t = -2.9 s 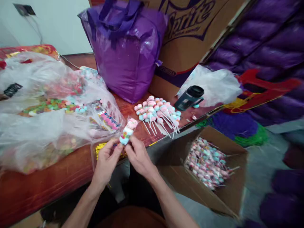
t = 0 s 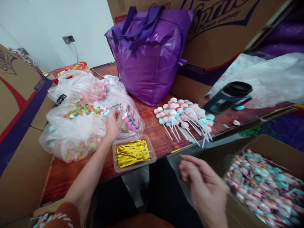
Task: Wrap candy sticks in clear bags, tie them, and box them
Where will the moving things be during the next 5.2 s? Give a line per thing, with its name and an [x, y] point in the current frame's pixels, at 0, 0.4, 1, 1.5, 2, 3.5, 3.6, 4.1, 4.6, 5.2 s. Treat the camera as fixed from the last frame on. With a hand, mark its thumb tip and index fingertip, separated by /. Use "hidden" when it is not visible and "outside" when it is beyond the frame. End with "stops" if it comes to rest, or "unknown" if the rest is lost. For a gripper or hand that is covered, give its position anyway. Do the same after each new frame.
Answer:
clear printed candy bag: [126, 120] [132, 129] [137, 137] [129, 126] [126, 126] [131, 133] [129, 132] [112, 140] [105, 137] [114, 131]
pink marshmallow candy stick: hidden hidden hidden hidden [154, 134] [131, 133] [129, 132] [112, 140] [105, 137] [114, 131]
left hand: [122, 115]/[122, 116] [141, 138]/[137, 138] [131, 130]/[128, 132] [122, 122]/[121, 126] [119, 121]/[120, 125] [134, 133]/[137, 136] [134, 135]/[138, 137] [121, 154]/[122, 149] [111, 149]/[110, 151] [115, 143]/[112, 142]

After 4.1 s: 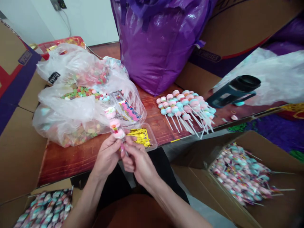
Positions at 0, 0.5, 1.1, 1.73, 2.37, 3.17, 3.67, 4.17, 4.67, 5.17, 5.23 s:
clear printed candy bag: [115, 125] [107, 123] [117, 117] [137, 118] [144, 124] [140, 119] [142, 116] [139, 126] [167, 125] hidden hidden
pink marshmallow candy stick: [115, 125] [107, 123] [117, 117] [137, 118] [144, 124] [140, 119] [142, 116] [140, 127] [167, 125] hidden hidden
gold twist tie: hidden hidden [132, 125] [135, 131] [138, 138] [138, 132] [141, 131] [144, 130] [166, 145] hidden hidden
left hand: [125, 140]/[125, 135] [114, 135]/[112, 137] [118, 129]/[114, 128] [134, 130]/[130, 133] [141, 134]/[136, 137] [141, 133]/[136, 135] [144, 133]/[139, 135] [137, 125]/[140, 136] [159, 131]/[157, 135] [119, 98]/[120, 98] [120, 97]/[120, 98]
right hand: [124, 141]/[123, 152] [137, 133]/[134, 134] [139, 133]/[139, 137] [137, 134]/[137, 137] [141, 135]/[140, 136] [143, 137]/[135, 134] [144, 136]/[137, 136] [151, 130]/[147, 136] [169, 145]/[167, 147] [238, 150]/[235, 155] [229, 147]/[227, 149]

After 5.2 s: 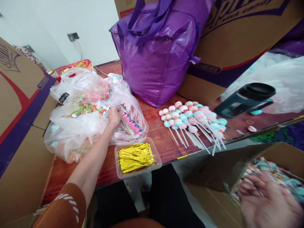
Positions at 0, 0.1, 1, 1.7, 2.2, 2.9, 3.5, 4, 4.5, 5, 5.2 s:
clear printed candy bag: [130, 121] [130, 121] [145, 152] [131, 136] [126, 133] [128, 137] [131, 140] [129, 140] [128, 141] [132, 139] [134, 134]
pink and blue marshmallow candy stick: hidden hidden hidden hidden [155, 143] [147, 148] [144, 149] [142, 152] [140, 152] [137, 145] [134, 134]
left hand: [121, 112]/[122, 112] [122, 111]/[122, 112] [142, 142]/[139, 147] [123, 129]/[122, 132] [117, 127]/[118, 131] [122, 131]/[122, 134] [130, 133]/[129, 135] [129, 135]/[128, 135] [128, 134]/[128, 134] [134, 136]/[136, 136] [141, 140]/[143, 141]
right hand: [258, 173]/[258, 180] [245, 169]/[244, 171] [153, 146]/[153, 159] [184, 132]/[181, 132] [175, 161]/[172, 163] [169, 166]/[166, 166] [163, 165]/[158, 165] [158, 167]/[156, 173] [154, 169]/[151, 175] [149, 162]/[147, 170] [148, 159]/[147, 169]

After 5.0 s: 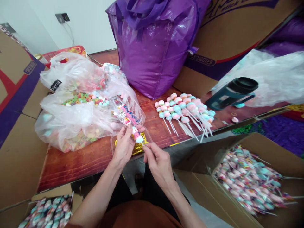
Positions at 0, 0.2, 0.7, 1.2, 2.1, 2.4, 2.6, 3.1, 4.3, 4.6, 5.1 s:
clear printed candy bag: [130, 127] [132, 122] [128, 121] [118, 125] [109, 123] [115, 120] [118, 119] [137, 124] [145, 129] [139, 122] [140, 121]
pink and blue marshmallow candy stick: [135, 132] [132, 122] [128, 121] [118, 125] [110, 124] [115, 121] [118, 120] [137, 124] [145, 129] [139, 122] [140, 121]
gold twist tie: hidden hidden hidden hidden hidden [130, 133] [128, 133] [134, 137] [137, 144] [136, 136] [139, 141]
left hand: [133, 123]/[134, 124] [140, 126]/[141, 128] [140, 131]/[143, 133] [128, 141]/[132, 136] [113, 137]/[111, 138] [116, 132]/[113, 135] [120, 133]/[116, 133] [132, 138]/[132, 138] [139, 141]/[138, 142] [137, 137]/[134, 138] [132, 129]/[140, 134]
right hand: [146, 148]/[144, 155] [145, 145]/[144, 154] [142, 145]/[142, 156] [130, 141]/[131, 150] [132, 140]/[130, 141] [137, 137]/[132, 140] [135, 137]/[132, 141] [133, 139]/[135, 145] unknown

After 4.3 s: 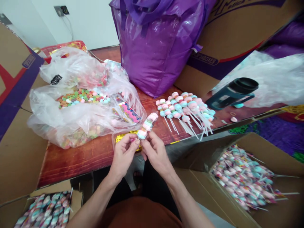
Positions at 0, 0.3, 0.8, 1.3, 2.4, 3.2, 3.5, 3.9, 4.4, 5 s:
clear printed candy bag: [147, 126] [141, 119] [143, 118] [140, 127] hidden hidden hidden hidden hidden hidden
pink and blue marshmallow candy stick: [147, 126] [141, 119] [143, 118] [141, 128] hidden hidden hidden hidden hidden hidden
gold twist tie: [140, 141] [138, 133] [141, 138] [147, 135] hidden hidden hidden hidden hidden hidden
clear printed candy bag: hidden hidden hidden hidden [128, 109] [144, 129] [145, 133] [145, 131] [135, 121] [131, 120]
left hand: [142, 138]/[140, 139] [140, 134]/[136, 135] [136, 126]/[143, 131] [148, 135]/[153, 141] [120, 100]/[120, 101] [148, 127]/[144, 127] [146, 126]/[143, 130] [142, 123]/[136, 127] [128, 115]/[127, 120] [123, 115]/[124, 120]

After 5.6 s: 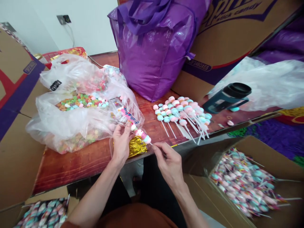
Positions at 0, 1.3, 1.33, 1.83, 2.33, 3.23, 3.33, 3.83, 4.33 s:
clear printed candy bag: [131, 127] [125, 124] [123, 124] [108, 122] [116, 116] [137, 122] [136, 122] [138, 127] [139, 125]
pink and blue marshmallow candy stick: [141, 134] [125, 125] [123, 125] [108, 123] [116, 116] [137, 122] [136, 122] [138, 127] [139, 125]
gold twist tie: hidden hidden hidden hidden [130, 137] [132, 135] [132, 135] [134, 143] [135, 139]
left hand: [131, 122]/[130, 125] [132, 137]/[133, 135] [130, 138]/[131, 135] [114, 133]/[114, 134] [117, 128]/[116, 128] [133, 135]/[131, 135] [132, 134]/[130, 135] [134, 140]/[132, 143] [138, 139]/[136, 138]
right hand: [155, 147]/[152, 149] [130, 140]/[131, 146] [130, 141]/[130, 148] [131, 144]/[128, 145] [136, 140]/[132, 143] [134, 137]/[133, 140] [133, 136]/[134, 139] [135, 140]/[137, 144] [141, 139]/[134, 139]

